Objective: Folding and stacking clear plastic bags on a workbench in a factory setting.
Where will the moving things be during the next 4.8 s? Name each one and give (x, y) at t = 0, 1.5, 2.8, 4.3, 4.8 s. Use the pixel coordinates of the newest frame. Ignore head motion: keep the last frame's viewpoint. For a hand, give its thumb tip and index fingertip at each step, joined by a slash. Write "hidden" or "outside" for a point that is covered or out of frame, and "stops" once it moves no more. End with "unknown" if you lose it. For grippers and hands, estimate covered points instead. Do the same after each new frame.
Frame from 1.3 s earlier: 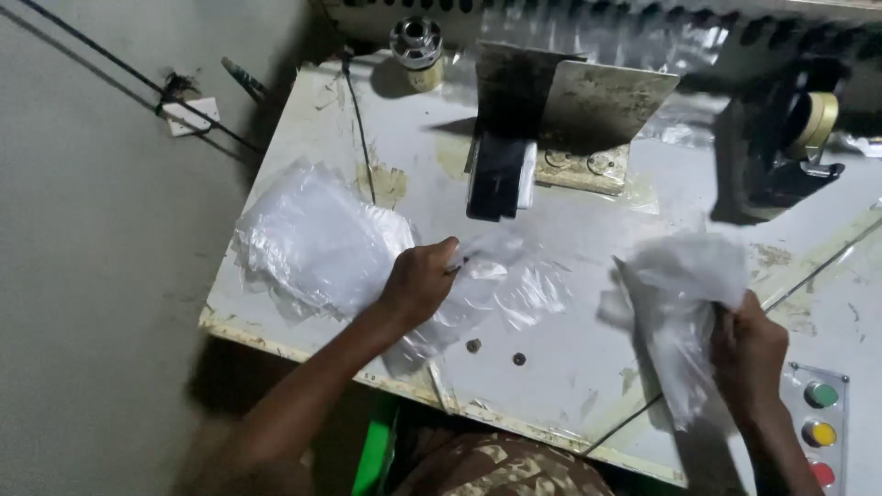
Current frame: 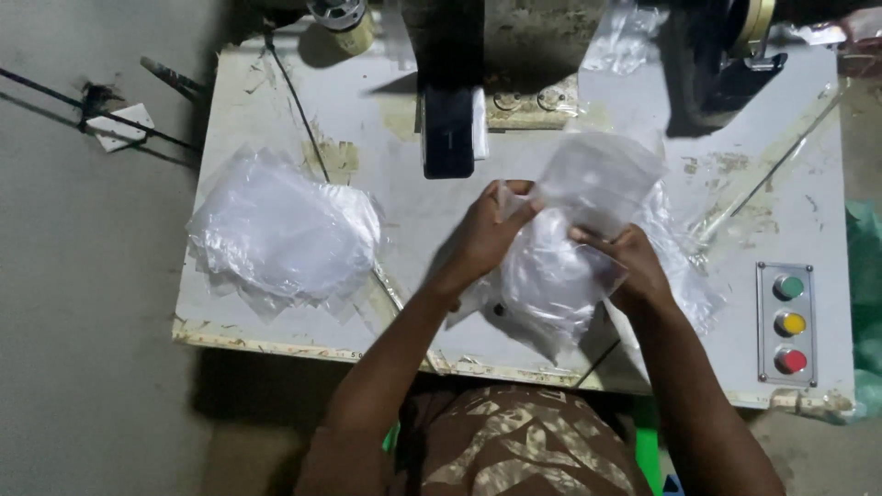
bundle of clear plastic bags: (572, 248) (532, 372) (583, 234) (522, 279) (503, 279)
single clear wrapper bag: hidden hidden (289, 234) (526, 279) (503, 279)
left hand: (546, 204)/(533, 194) (484, 404)/(492, 356) (318, 255)/(318, 258) (528, 298)/(525, 253) (509, 292)/(505, 238)
right hand: (552, 226)/(572, 256) (555, 382)/(519, 378) (580, 253)/(577, 246) (560, 289)/(556, 290) (509, 302)/(503, 255)

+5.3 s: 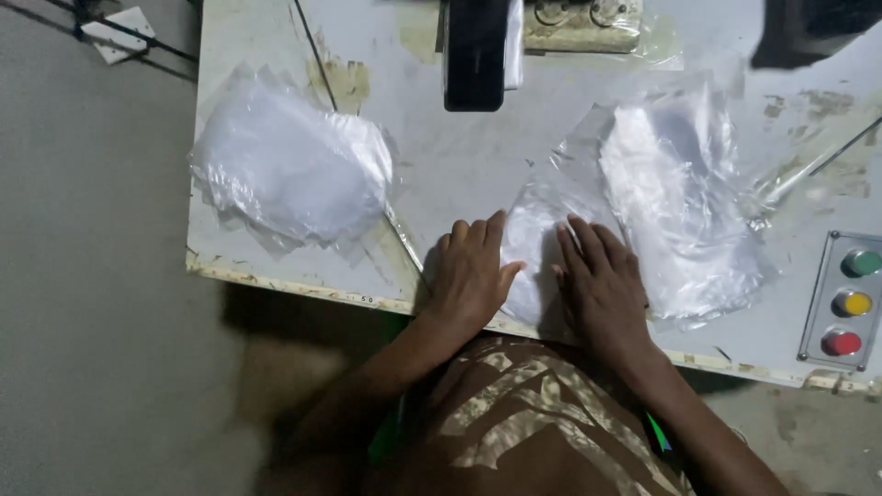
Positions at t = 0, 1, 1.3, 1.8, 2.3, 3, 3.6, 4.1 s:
bundle of clear plastic bags: (540, 262) (550, 280) (537, 206) (560, 246) (601, 248) (601, 267) stops
bundle of clear plastic bags: (678, 207) (678, 207) (678, 207) (678, 207) (678, 207) (685, 200) (765, 154) (539, 384)
single clear wrapper bag: (540, 262) (550, 280) (537, 206) (560, 246) (601, 248) (601, 267) stops
left hand: (521, 267)/(501, 212) (534, 270)/(543, 243) (512, 236)/(540, 205) (545, 270)/(564, 249) (612, 281)/(623, 273) (636, 201)/(604, 188) (732, 208)/(646, 145) (499, 388)/(519, 373)
right hand: (553, 270)/(558, 228) (554, 264)/(555, 256) outside outside (613, 300)/(625, 284) (689, 187)/(751, 199) (763, 178)/(764, 142) (587, 398)/(554, 368)

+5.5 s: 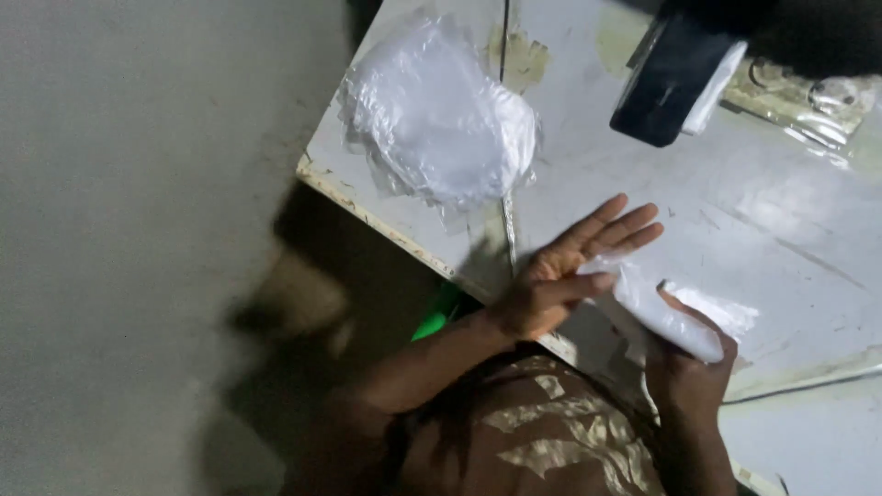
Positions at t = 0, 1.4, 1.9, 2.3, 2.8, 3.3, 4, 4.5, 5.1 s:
bundle of clear plastic bags: (659, 311) (695, 315) (675, 312) (696, 316) (690, 307) (641, 341) (740, 313) (713, 302) (772, 311)
left hand: (610, 281)/(626, 202) (712, 278)/(727, 273) (707, 355)/(739, 309) (683, 328)/(694, 264) (648, 301)/(667, 256) (649, 330)/(659, 316) (747, 279)/(769, 284) (674, 329)/(714, 318) (736, 342)/(768, 349)
right hand: (646, 319)/(661, 295) (697, 322)/(711, 309) (713, 326)/(688, 331) (794, 331)/(795, 306) (690, 325)/(743, 280) (664, 341)/(666, 325) (794, 297)/(837, 245) outside (841, 322)/(858, 319)

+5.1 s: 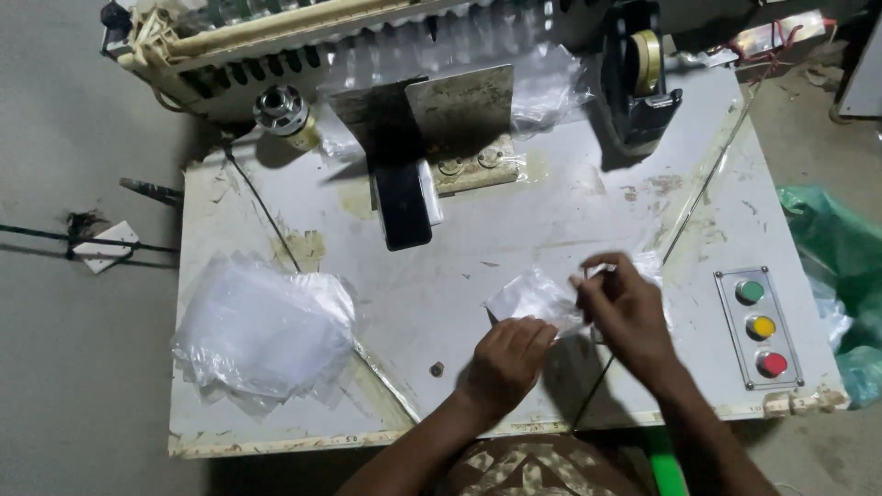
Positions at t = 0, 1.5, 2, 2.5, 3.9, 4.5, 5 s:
bundle of clear plastic bags: (642, 282) outside hidden hidden hidden hidden hidden
bundle of clear plastic bags: (535, 303) outside hidden hidden hidden hidden hidden
single clear wrapper bag: (642, 282) outside hidden hidden hidden hidden hidden
left hand: (540, 336)/(552, 329) (678, 485)/(726, 460) unknown
right hand: (573, 281)/(582, 271) outside (798, 250)/(790, 234) (566, 238)/(555, 205) (576, 84)/(538, 101) stops

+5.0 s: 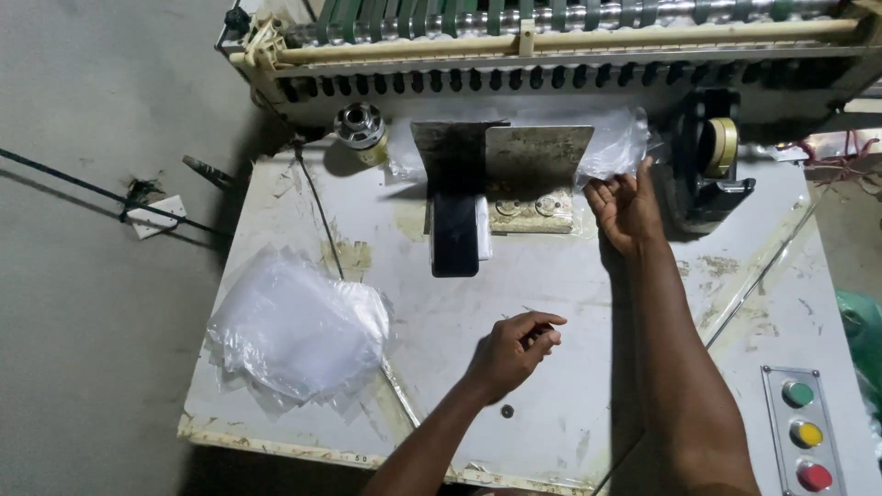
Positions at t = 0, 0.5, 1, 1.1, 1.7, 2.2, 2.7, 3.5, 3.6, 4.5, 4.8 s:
bundle of clear plastic bags: (606, 141) (606, 141) (606, 141) (601, 142) (668, 158) (763, 349) (721, 396) (556, 421) (549, 415) (448, 429) (441, 431)
bundle of clear plastic bags: hidden hidden hidden hidden hidden (645, 237) (632, 277) (569, 302) (560, 292) (569, 321) (585, 380)
small crumpled clear plastic piece: hidden hidden hidden hidden (389, 138) (405, 141) (538, 362) hidden hidden hidden hidden
left hand: (554, 334)/(562, 324) (554, 333)/(563, 322) (555, 334)/(563, 323) (555, 335)/(562, 324) (396, 184)/(400, 156) (413, 168)/(418, 164) (524, 362)/(538, 360) (563, 402)/(548, 379) (551, 394)/(540, 397) (472, 409)/(478, 390) (457, 402)/(465, 380)
right hand: (650, 153)/(608, 156) (652, 153)/(606, 156) (645, 132)/(609, 162) (613, 110)/(603, 143) (674, 160)/(672, 161) (755, 371)/(763, 358) (721, 413)/(718, 409) (627, 185)/(635, 155) (641, 185)/(658, 155) (560, 386)/(475, 313) (559, 392)/(532, 376)

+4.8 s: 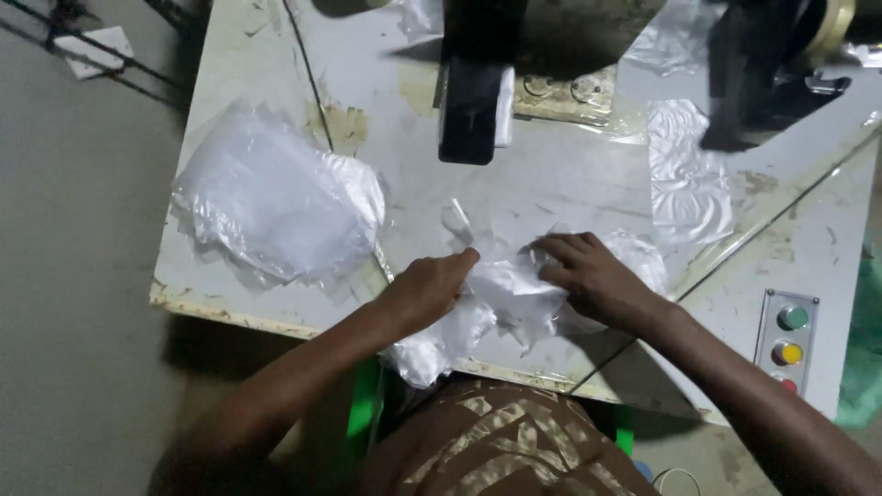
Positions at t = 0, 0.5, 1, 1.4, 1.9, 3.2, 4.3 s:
bundle of clear plastic bags: (448, 317) (468, 282) (552, 257) (701, 288) (609, 285) (544, 333) (520, 288)
bundle of clear plastic bags: (593, 282) (692, 243) (675, 239) stops
left hand: (463, 290)/(473, 270) (465, 252)/(465, 239) (551, 246)/(524, 236) (520, 197)/(513, 185) (593, 287)/(559, 236) (524, 316)/(513, 301) (397, 255)/(409, 249)
right hand: (564, 291)/(540, 273) (715, 229)/(709, 246) (528, 298)/(550, 265) (584, 292)/(609, 299) (590, 292)/(592, 283) (565, 345)/(555, 336) (537, 312)/(522, 292)

